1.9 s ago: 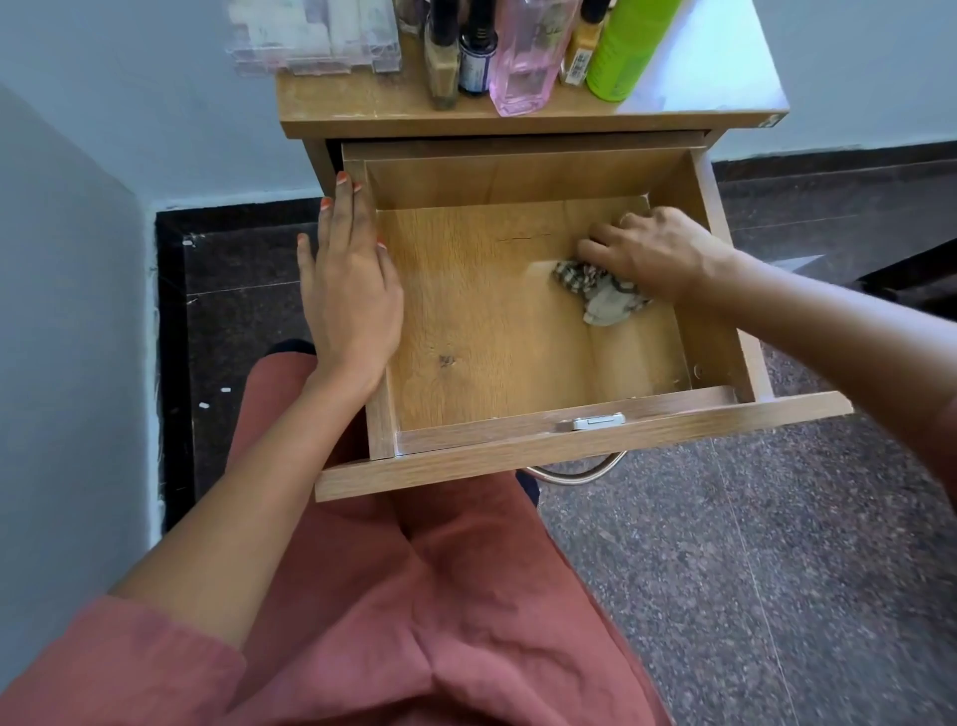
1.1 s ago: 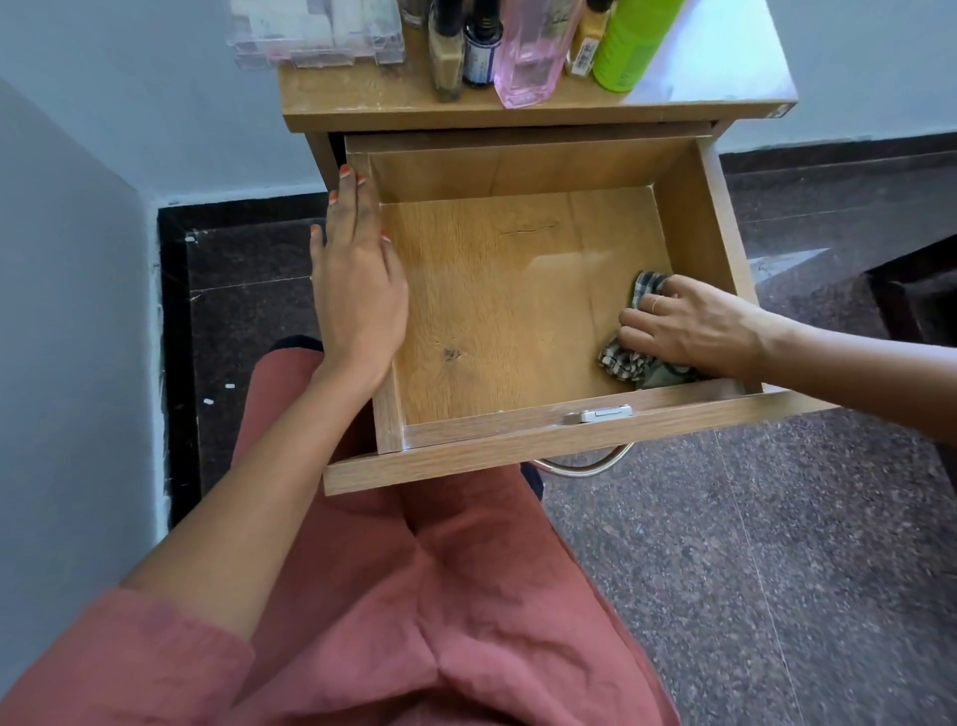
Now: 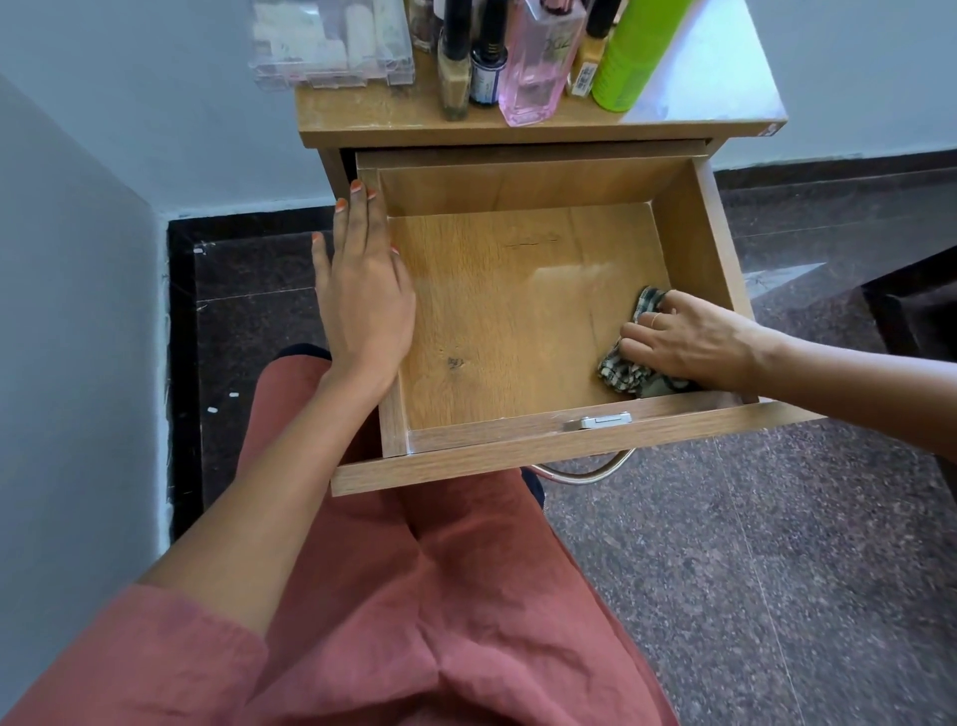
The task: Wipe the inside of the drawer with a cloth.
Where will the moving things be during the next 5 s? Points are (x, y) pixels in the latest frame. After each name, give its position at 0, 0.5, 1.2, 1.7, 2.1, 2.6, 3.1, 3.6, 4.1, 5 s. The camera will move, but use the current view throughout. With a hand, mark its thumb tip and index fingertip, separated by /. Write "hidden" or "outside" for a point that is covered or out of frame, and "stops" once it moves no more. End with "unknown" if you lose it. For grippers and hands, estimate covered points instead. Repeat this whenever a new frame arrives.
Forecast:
checkered cloth: (637, 350) (623, 272) (605, 247) (604, 266) (603, 248) (601, 249) (602, 256) (517, 252) (425, 258) (411, 232)
right hand: (668, 349)/(632, 340) (647, 287)/(616, 240) (607, 278)/(628, 215) (582, 299)/(632, 235) (591, 266)/(643, 202) (604, 251)/(646, 198) (591, 266)/(649, 206) (501, 289)/(532, 210) (418, 287)/(404, 205) (419, 230)/(392, 221)

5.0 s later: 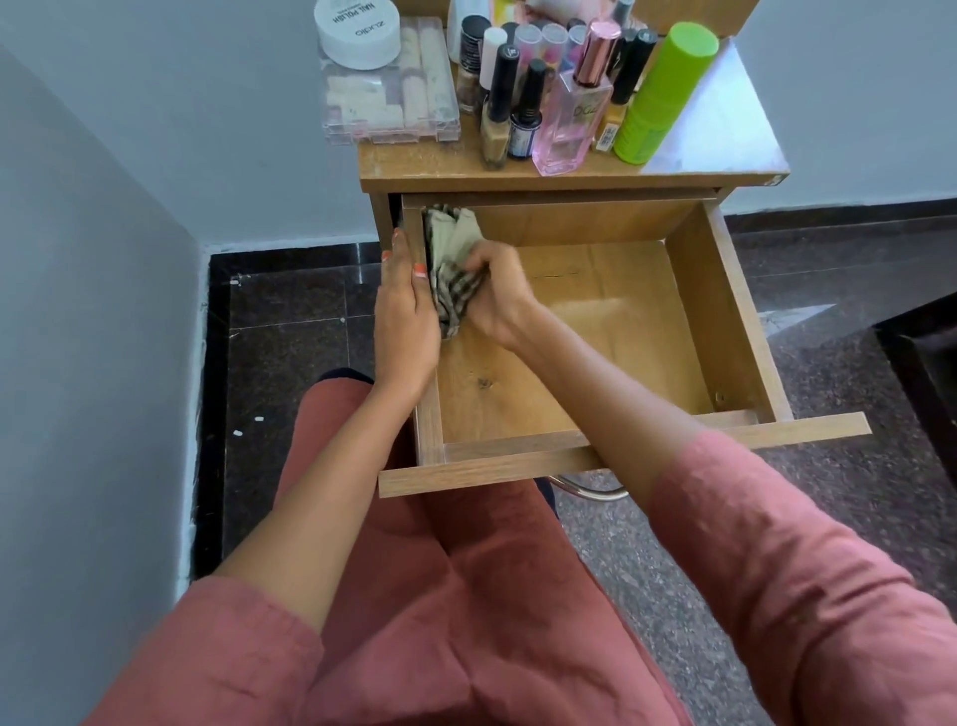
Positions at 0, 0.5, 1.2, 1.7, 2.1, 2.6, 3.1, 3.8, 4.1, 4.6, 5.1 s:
checkered cloth: (450, 266) (447, 319) (452, 335) (475, 411) (497, 426) (489, 438) (587, 424) (455, 433) (462, 317) (451, 405) (467, 349)
left hand: (418, 264)/(401, 225) (404, 268)/(399, 227) (406, 258)/(399, 226) (460, 260)/(429, 218) (460, 259)/(437, 222) (460, 258)/(440, 223) (460, 258)/(438, 224) (445, 246)/(432, 212) (411, 251)/(407, 219) (379, 301)/(373, 264) (387, 300)/(377, 262)
right hand: (457, 265)/(433, 257) (445, 293)/(417, 297) (442, 309)/(418, 313) (473, 400)/(465, 387) (526, 402)/(506, 428) (529, 422)/(492, 453) (601, 399)/(557, 433) (501, 408)/(431, 430) (486, 311)/(447, 305) (440, 412)/(404, 378) (430, 331)/(406, 312)

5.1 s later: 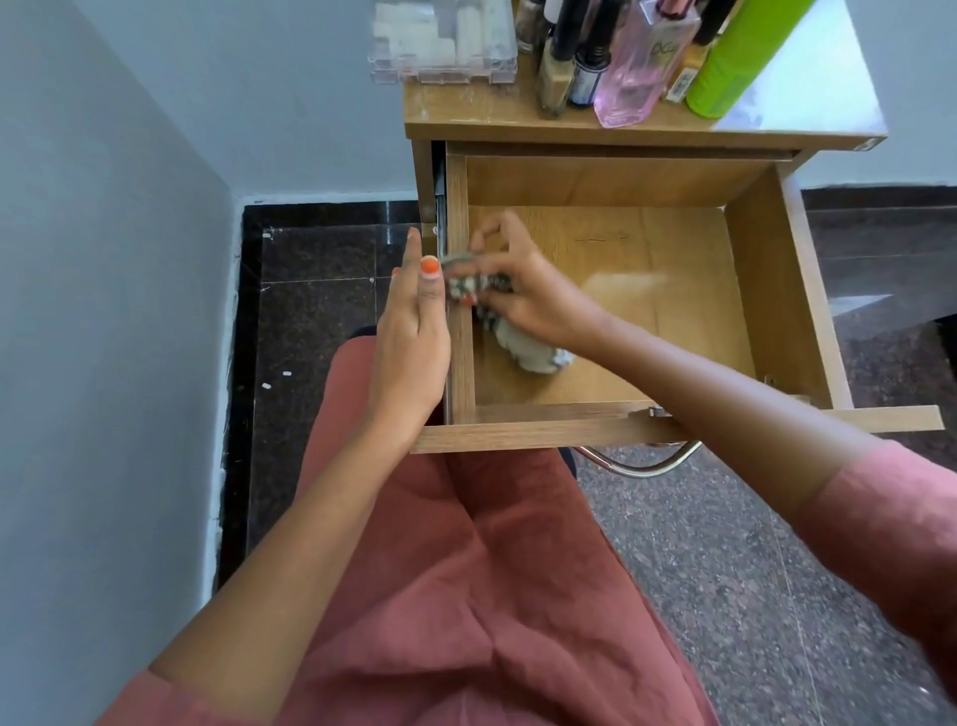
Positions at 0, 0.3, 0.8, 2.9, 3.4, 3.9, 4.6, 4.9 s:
checkered cloth: (505, 314) (484, 252) (490, 246) hidden hidden (497, 174) (507, 211) (514, 208)
left hand: (428, 256)/(418, 215) (442, 255)/(424, 215) (496, 225)/(455, 194) (510, 250)/(468, 198) (506, 249)/(469, 199) (495, 240)/(467, 195) stops
right hand: (468, 293)/(444, 271) (460, 197)/(458, 167) (464, 187)/(454, 160) unknown

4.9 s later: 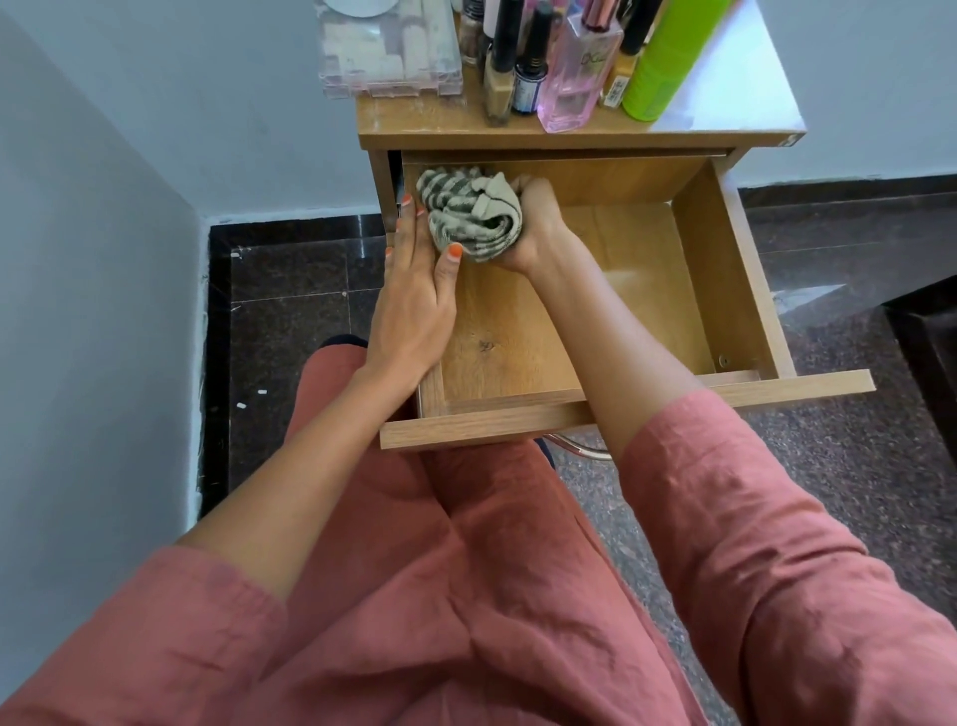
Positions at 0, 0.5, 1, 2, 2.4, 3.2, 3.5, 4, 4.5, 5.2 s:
checkered cloth: (473, 213) (477, 267) (473, 251) (626, 255) (695, 209) (708, 197) (717, 236) (732, 318) (720, 246) (723, 191)
left hand: (454, 242)/(425, 196) (458, 244)/(424, 203) (457, 244)/(423, 204) (462, 247)/(423, 202) (461, 246)/(423, 203) (449, 260)/(425, 208) (444, 262)/(423, 211) (445, 264)/(423, 209) (438, 266)/(422, 211) (434, 266)/(422, 209)
right hand: (498, 187)/(448, 193) (441, 238)/(440, 219) (453, 230)/(446, 186) (619, 286)/(585, 249) (686, 245)/(673, 219) (700, 238)/(670, 220) (705, 282)/(692, 263) (723, 357)/(713, 350) (734, 290)/(701, 263) (708, 199)/(697, 175)

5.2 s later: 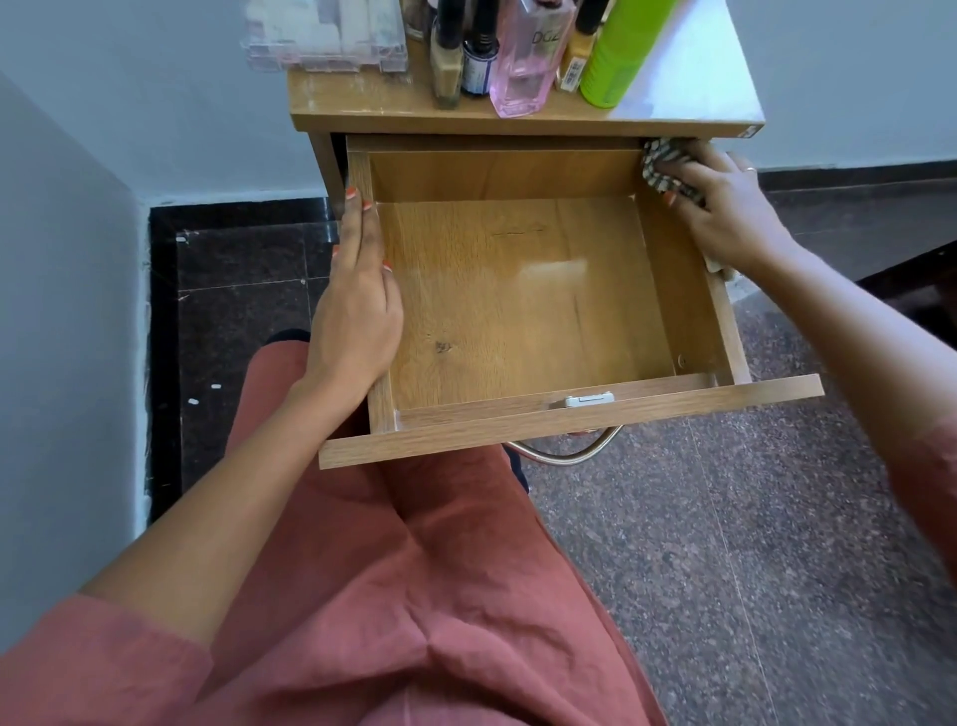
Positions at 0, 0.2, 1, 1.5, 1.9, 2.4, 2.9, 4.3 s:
checkered cloth: (683, 183) (693, 231) (643, 369) (660, 370) (637, 372) (456, 395) (630, 361) (492, 247)
left hand: (383, 260)/(369, 198) (383, 261)/(369, 199) (384, 260)/(371, 201) (384, 264)/(370, 202) (383, 263)/(369, 199) (387, 261)/(371, 199) (385, 259)/(368, 196) (459, 191)/(518, 200)
right hand: (668, 191)/(659, 165) (684, 227)/(667, 214) (650, 390)/(635, 402) (677, 375)/(647, 381) (600, 352)/(592, 343) (414, 377)/(410, 387) (609, 356)/(590, 342) (526, 239)/(514, 212)

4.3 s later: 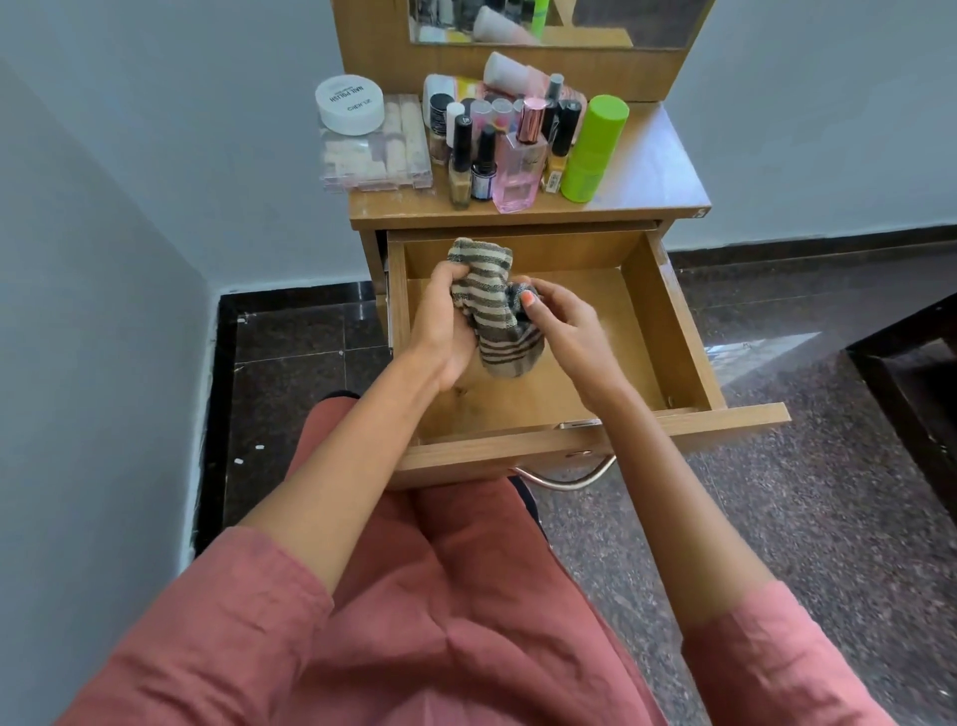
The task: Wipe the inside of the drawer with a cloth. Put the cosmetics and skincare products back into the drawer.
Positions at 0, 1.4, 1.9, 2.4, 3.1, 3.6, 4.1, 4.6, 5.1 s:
checkered cloth: (495, 305) (521, 298) (562, 298) (623, 258) (693, 171) (663, 118) (651, 122) stops
left hand: (468, 265)/(512, 270) (470, 236)/(468, 223) (527, 311)/(536, 257) (591, 284)/(582, 254) (698, 183)/(703, 140) (665, 112)/(655, 103) (662, 128)/(643, 125) (668, 167)/(679, 128) (487, 177)/(509, 150)
right hand: (520, 298)/(512, 280) (575, 275)/(590, 258) (591, 310)/(607, 239) (647, 206)/(640, 217) (714, 159)/(705, 164) (665, 118)/(686, 87) (663, 127)/(672, 106) (669, 145)/(660, 136) (534, 193)/(521, 175)

